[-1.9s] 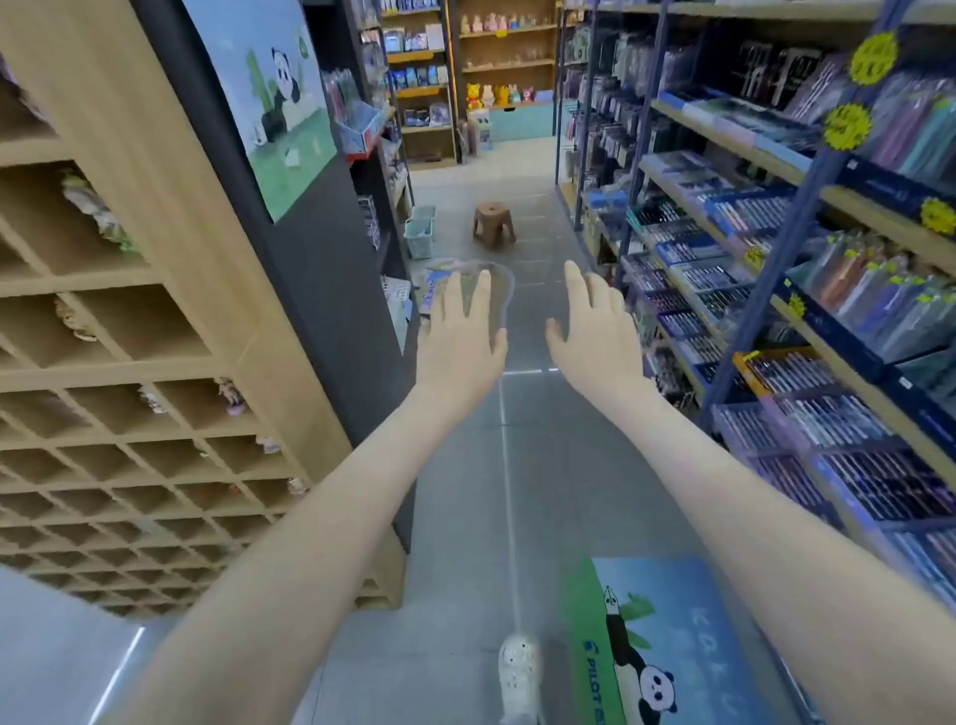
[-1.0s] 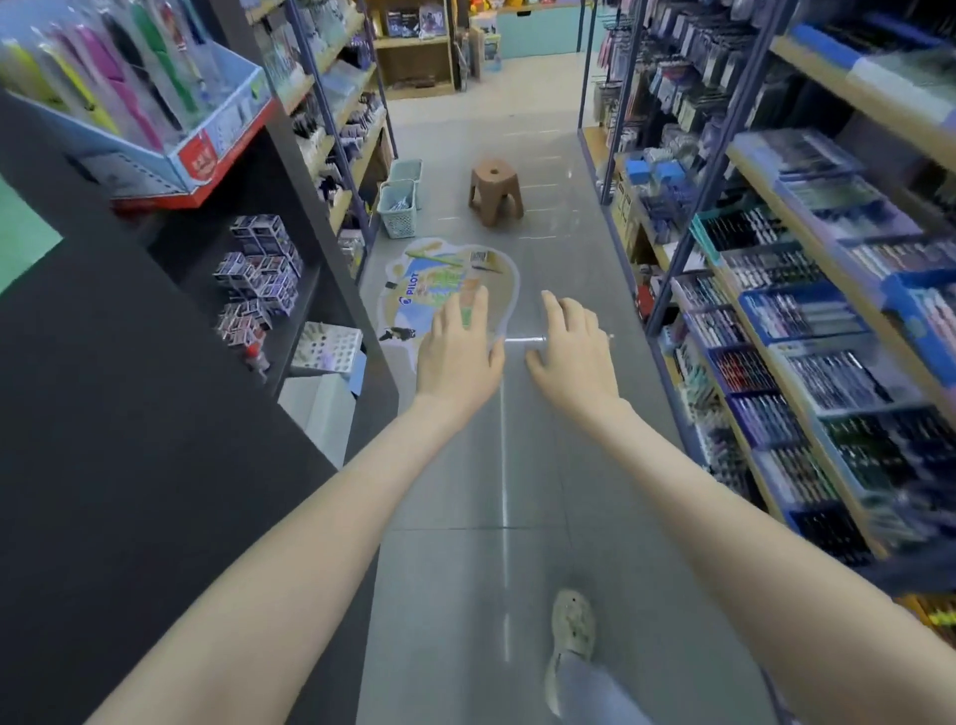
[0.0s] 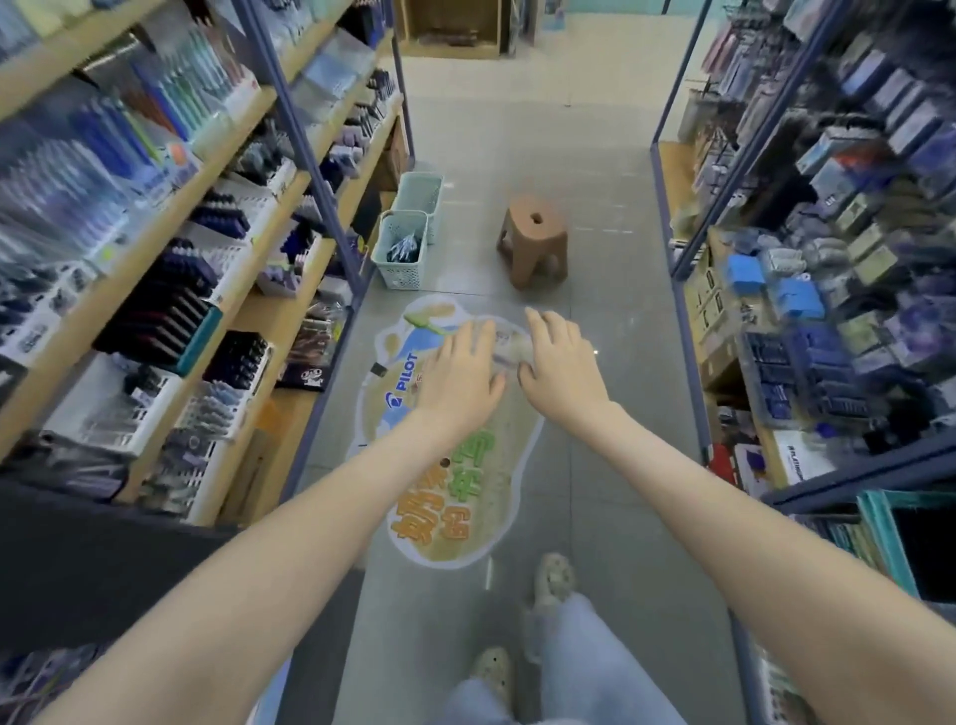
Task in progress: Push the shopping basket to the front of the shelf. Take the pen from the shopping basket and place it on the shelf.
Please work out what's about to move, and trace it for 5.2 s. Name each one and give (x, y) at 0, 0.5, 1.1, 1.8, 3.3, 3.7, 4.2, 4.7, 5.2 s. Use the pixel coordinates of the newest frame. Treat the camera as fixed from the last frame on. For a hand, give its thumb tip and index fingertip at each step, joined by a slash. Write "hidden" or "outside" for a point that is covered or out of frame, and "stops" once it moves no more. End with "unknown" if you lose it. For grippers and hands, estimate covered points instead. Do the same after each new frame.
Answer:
left hand: (498, 367)/(485, 316) (469, 183)/(453, 159) (413, 71)/(399, 57) (357, 62)/(334, 59) (367, 175)/(352, 174) (383, 215)/(369, 216) (398, 246)/(388, 253) (402, 250)/(391, 255) (402, 253)/(389, 252)
right hand: (531, 364)/(534, 312) (488, 180)/(482, 154) (427, 82)/(417, 66) (361, 68)/(340, 64) (370, 167)/(354, 164) (385, 204)/(370, 202) (405, 242)/(386, 240) (409, 244)/(395, 252) (407, 240)/(396, 246)

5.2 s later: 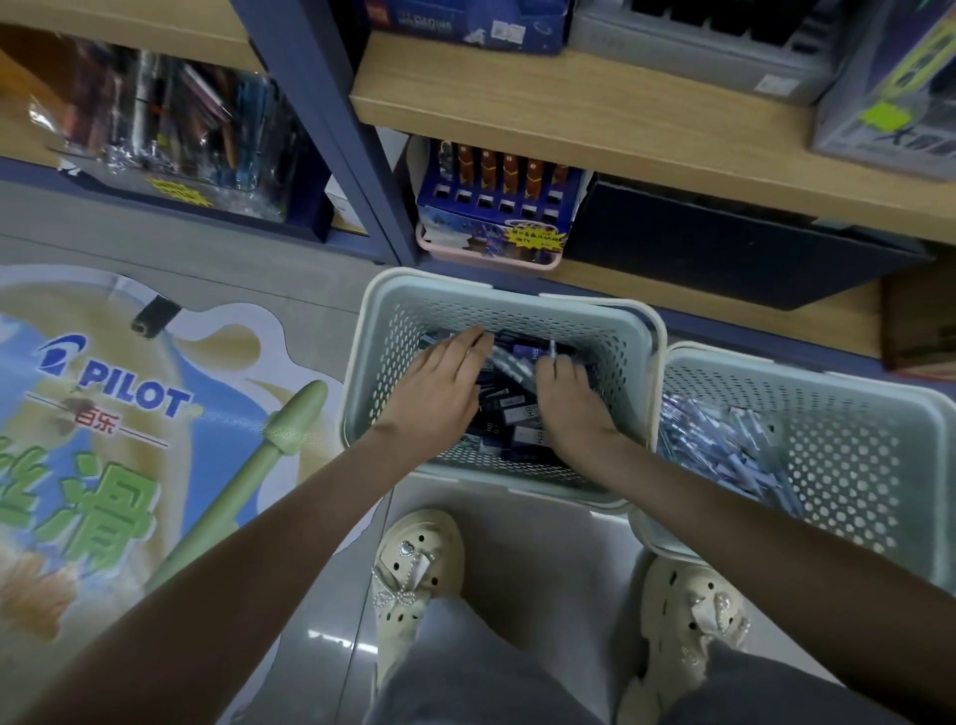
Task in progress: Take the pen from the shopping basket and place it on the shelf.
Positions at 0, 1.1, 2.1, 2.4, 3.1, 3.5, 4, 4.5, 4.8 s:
teal patterned pen: hidden hidden hidden hidden hidden (673, 427) (702, 388) (532, 371) (510, 380)
bunch of pale blue pens: (518, 368) (728, 421) hidden hidden hidden hidden hidden hidden hidden
left hand: (466, 390)/(478, 342) (661, 408)/(647, 347) (650, 435)/(667, 373) (624, 455)/(657, 399) (629, 455)/(655, 396) (626, 454)/(653, 399) (539, 429)/(554, 370) (452, 407)/(452, 352) (444, 405)/(443, 354)
right hand: (564, 408)/(540, 365) (785, 488)/(765, 432) (664, 438)/(664, 394) (634, 454)/(645, 395) (650, 464)/(646, 390) (681, 454)/(668, 391) (745, 478)/(737, 374) (628, 436)/(564, 346) (538, 410)/(485, 370)

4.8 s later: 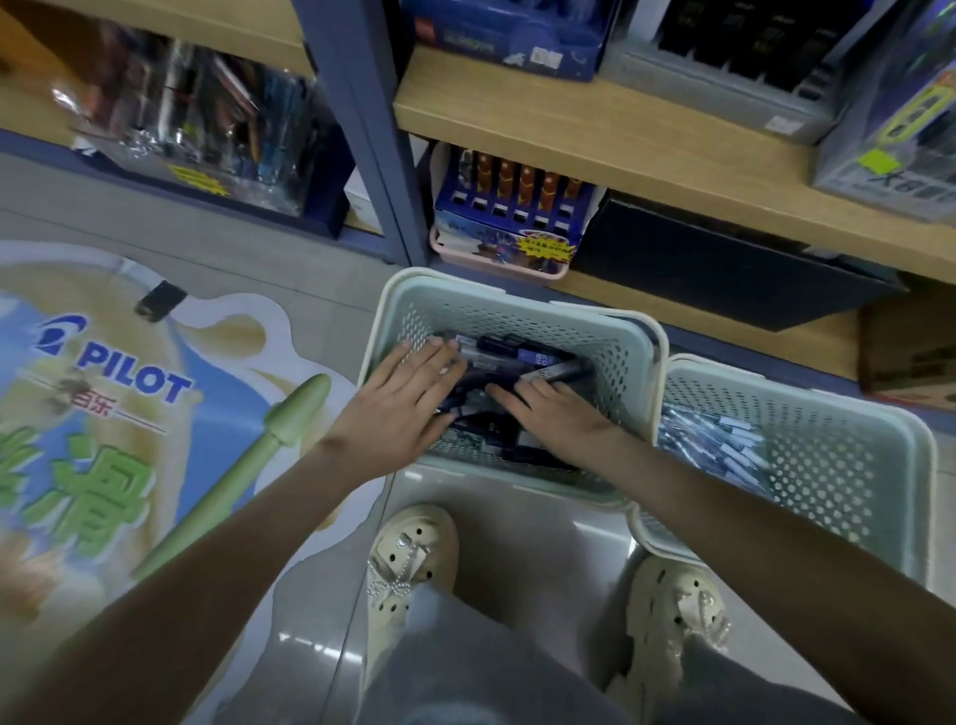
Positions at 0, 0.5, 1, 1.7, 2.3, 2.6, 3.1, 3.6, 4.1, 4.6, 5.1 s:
light blue pen with clear barrel: hidden hidden hidden hidden hidden hidden hidden hidden hidden (736, 428) (902, 388)
teal patterned pen: (515, 383) (527, 389) (541, 395) (541, 395) hidden hidden hidden hidden hidden hidden hidden
teal patterned pen: hidden hidden (661, 444) (654, 441) (589, 390) (530, 384) (513, 399) stops
left hand: (454, 402)/(453, 353) (550, 411)/(555, 360) (640, 456)/(666, 402) (634, 458)/(664, 405) (540, 445)/(523, 401) (466, 438)/(446, 409) (460, 431)/(438, 424) (664, 504)/(655, 457) (669, 459)/(667, 407) (672, 457)/(667, 414) (874, 448)/(818, 419)
right hand: (539, 413)/(490, 372) (621, 394)/(610, 351) (621, 458)/(627, 407) (640, 439)/(638, 425) (620, 384)/(601, 361) (514, 408)/(509, 399) (544, 423)/(531, 400) (805, 538)/(811, 488) (703, 463)/(715, 412) (708, 457)/(693, 426) (859, 391)/(834, 403)

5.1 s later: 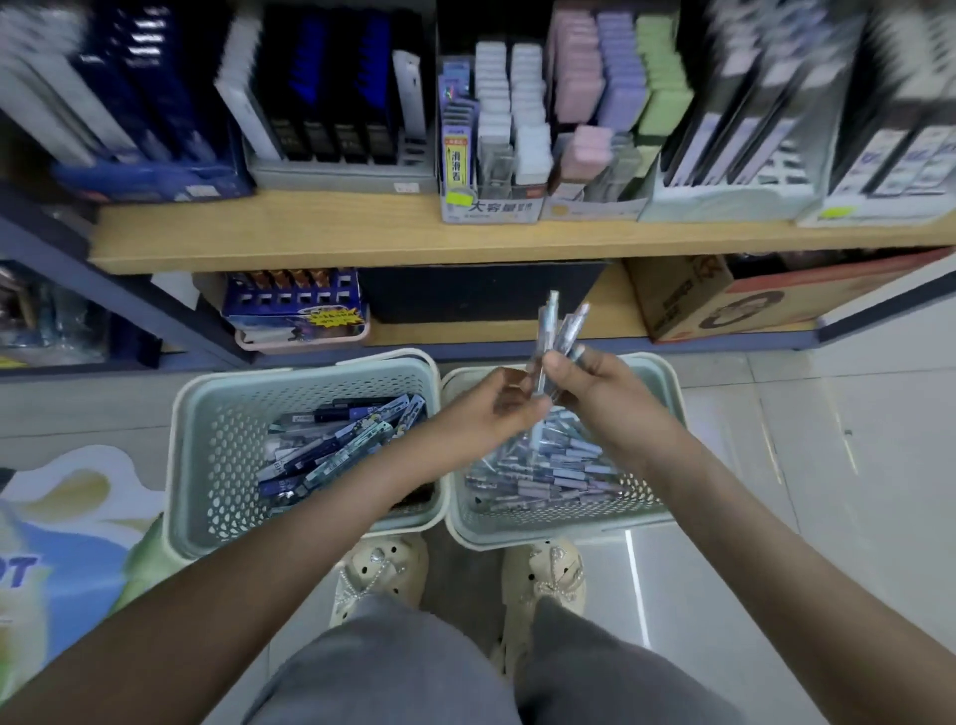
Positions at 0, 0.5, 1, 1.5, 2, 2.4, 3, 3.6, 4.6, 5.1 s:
light blue pen with clear barrel: (565, 344) (463, 275) hidden hidden hidden hidden hidden hidden hidden hidden
light blue pen with clear barrel: (547, 351) (442, 227) hidden hidden hidden hidden hidden hidden hidden hidden
light blue pen with clear barrel: (539, 356) (423, 204) hidden hidden hidden hidden hidden hidden hidden hidden
left hand: (555, 398)/(543, 385) (475, 325)/(508, 367) unknown
right hand: (540, 356)/(526, 372) (421, 133)/(408, 226) unknown

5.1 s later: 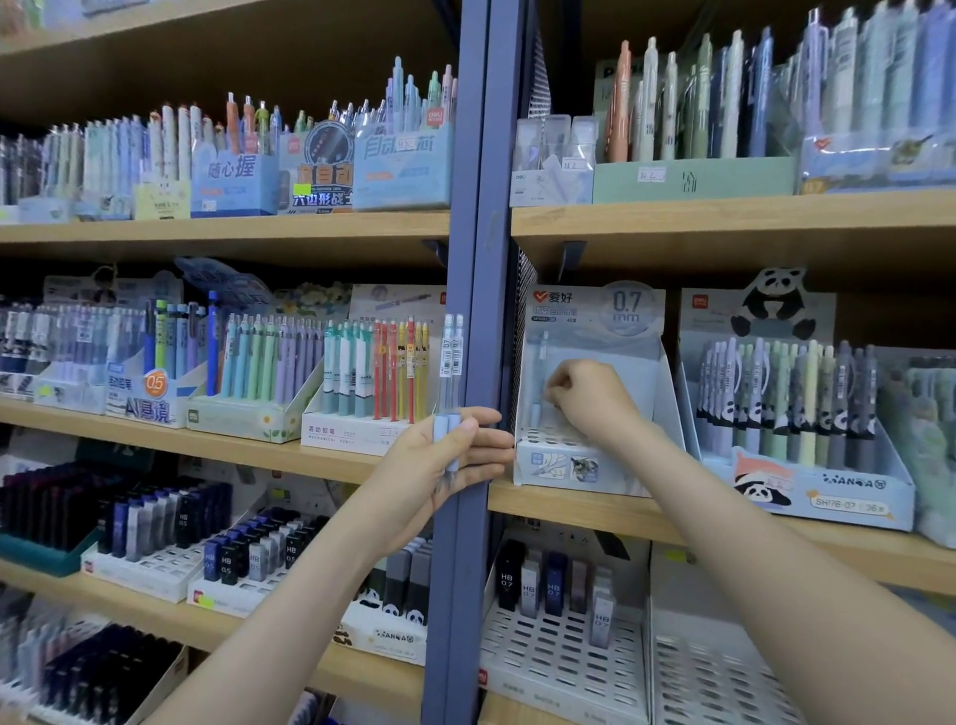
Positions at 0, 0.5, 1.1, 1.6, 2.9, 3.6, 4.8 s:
light blue pen with clear barrel: (457, 386) (462, 385) (441, 387) (441, 395) (552, 360) (536, 382) (531, 380)
left hand: (474, 418)/(500, 416) (479, 416)/(506, 415) (460, 415)/(486, 410) (462, 423)/(489, 416) (468, 425)/(483, 431) stops
right hand: (553, 387)/(546, 392) (564, 397)/(526, 378) (527, 378)/(528, 371) (520, 392)/(519, 385) (546, 364)/(551, 369) (531, 397)/(538, 406) (523, 397)/(531, 377)

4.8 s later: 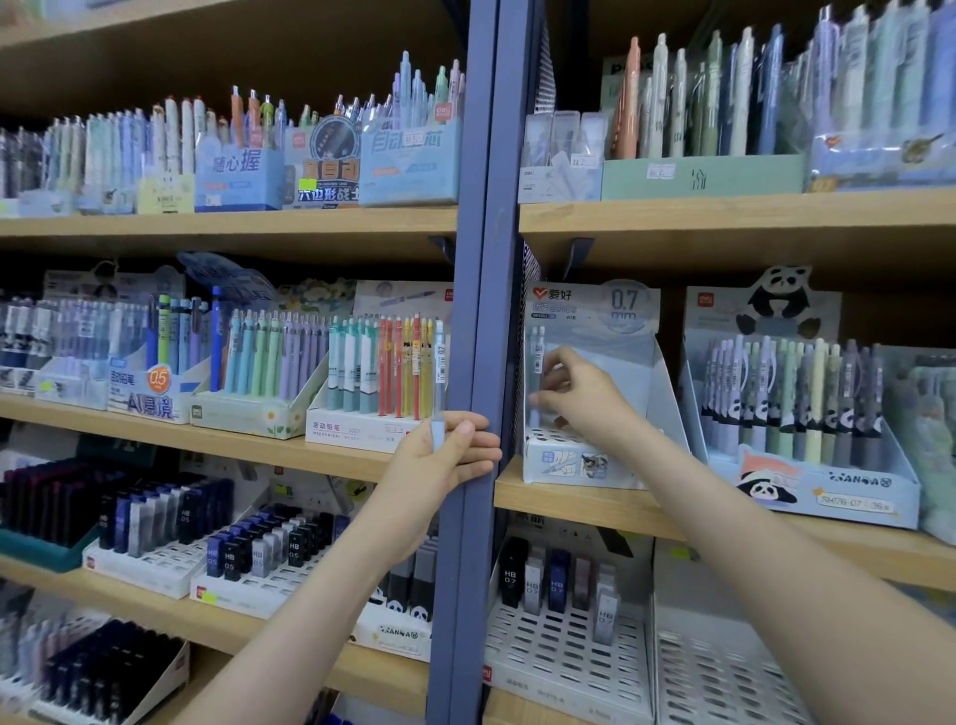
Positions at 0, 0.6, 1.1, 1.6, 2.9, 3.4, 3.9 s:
light blue pen with clear barrel: (536, 377) (538, 376) (540, 376) (579, 344) (555, 380) stops
light blue pen with clear barrel: (439, 392) (473, 384) (477, 378) (451, 376) (435, 383) (440, 385) (445, 387)
left hand: (468, 421)/(488, 424) (500, 416)/(518, 423) (508, 408)/(527, 409) (482, 407)/(507, 406) (466, 414)/(490, 413) (469, 416)/(492, 416) (473, 419)/(496, 417)
right hand: (528, 394)/(537, 374) (575, 373)/(549, 343) (535, 395)/(543, 393) (570, 365)/(573, 362) (563, 385)/(541, 356) (572, 370)/(538, 314) (575, 370)/(533, 314)

